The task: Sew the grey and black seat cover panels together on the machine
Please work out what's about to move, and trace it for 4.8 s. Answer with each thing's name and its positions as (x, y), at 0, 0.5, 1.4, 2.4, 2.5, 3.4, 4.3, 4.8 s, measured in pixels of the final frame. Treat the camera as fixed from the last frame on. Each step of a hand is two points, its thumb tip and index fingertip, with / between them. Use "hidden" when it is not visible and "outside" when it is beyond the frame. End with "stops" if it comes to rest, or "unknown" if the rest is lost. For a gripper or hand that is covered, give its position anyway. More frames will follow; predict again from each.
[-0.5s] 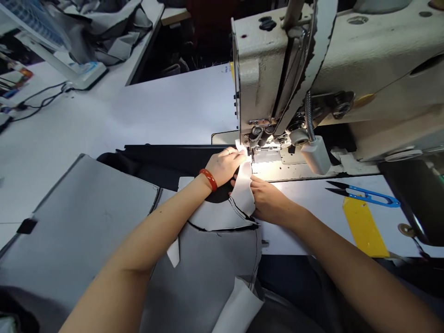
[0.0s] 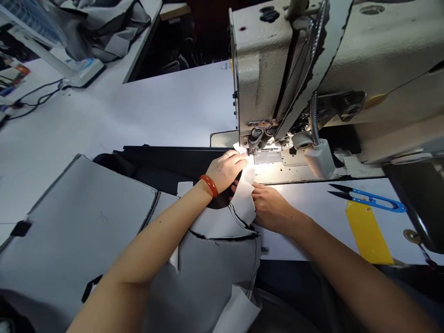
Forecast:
grey and black seat cover: (146, 227) (149, 228) (146, 226) (137, 239) (137, 237) (144, 226) (148, 213) (156, 204)
left hand: (243, 166)/(246, 165) (242, 162)/(246, 161) (246, 162)/(248, 161) (244, 166)/(247, 164) (244, 166)/(246, 164) (242, 164)/(248, 163) (235, 173)/(249, 173) (245, 171)/(252, 169)

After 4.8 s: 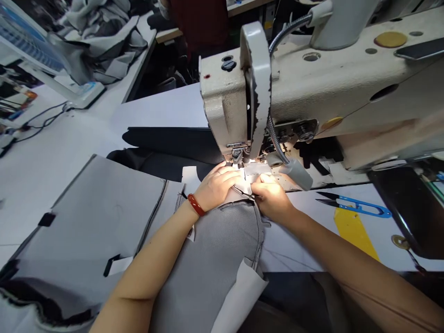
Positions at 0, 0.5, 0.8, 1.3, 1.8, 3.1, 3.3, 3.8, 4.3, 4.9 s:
grey and black seat cover: (149, 222) (151, 204) (141, 214) (141, 211) (151, 181) (124, 203) (125, 196) (129, 192) (127, 200) (126, 195)
left hand: (235, 184)/(242, 181) (234, 178)/(240, 180) (238, 190)/(246, 187) (232, 186)/(242, 188) (234, 175)/(239, 177) (237, 187)/(241, 184) (234, 181)/(241, 179) (237, 175)/(237, 171) (236, 175)/(236, 178) (232, 176)/(238, 172)

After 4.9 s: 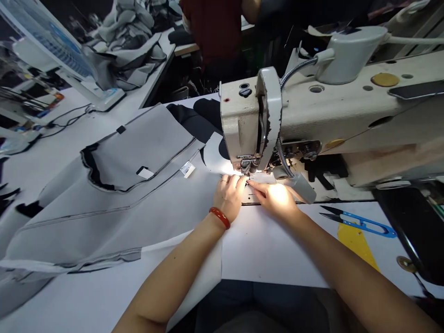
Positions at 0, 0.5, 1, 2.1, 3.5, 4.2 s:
grey and black seat cover: (139, 194) (141, 193) (145, 188) (131, 200) (92, 236) (103, 227)
left hand: (237, 183)/(243, 180) (240, 181)/(242, 186) (239, 177)/(240, 184) (236, 180)/(239, 175) (141, 264)/(141, 259) (124, 263)/(126, 272)
right hand: (254, 188)/(245, 182) (255, 188)/(249, 183) (255, 188)/(248, 181) (257, 190)/(249, 183) (175, 230)/(154, 237) (163, 262)/(158, 262)

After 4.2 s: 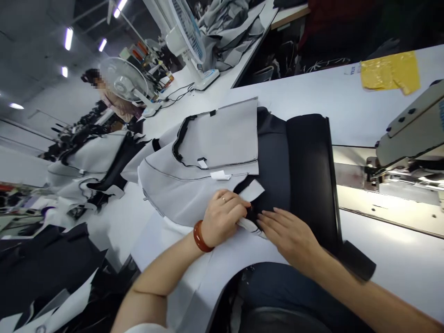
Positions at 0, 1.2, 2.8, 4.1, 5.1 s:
grey and black seat cover: (225, 176) (195, 184) hidden (242, 176) (247, 159)
left hand: (240, 209)/(243, 217) (224, 254)/(231, 249) unknown
right hand: (270, 225)/(257, 222) (286, 176)/(292, 154) (291, 264)/(281, 252) (384, 194)/(364, 196) (375, 193)/(362, 182)

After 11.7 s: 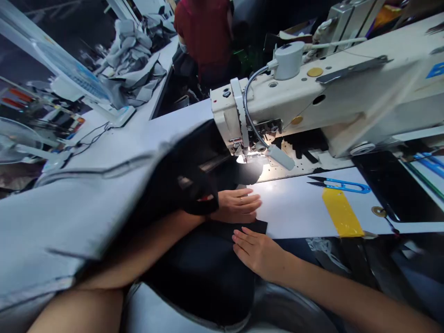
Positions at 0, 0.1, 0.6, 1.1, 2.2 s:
grey and black seat cover: (142, 217) (134, 192) (131, 192) (131, 190) (147, 197)
right hand: (241, 249)/(234, 247) (238, 249)/(231, 244) (236, 245)/(225, 237) (237, 245)/(229, 237) (253, 227)/(247, 221)

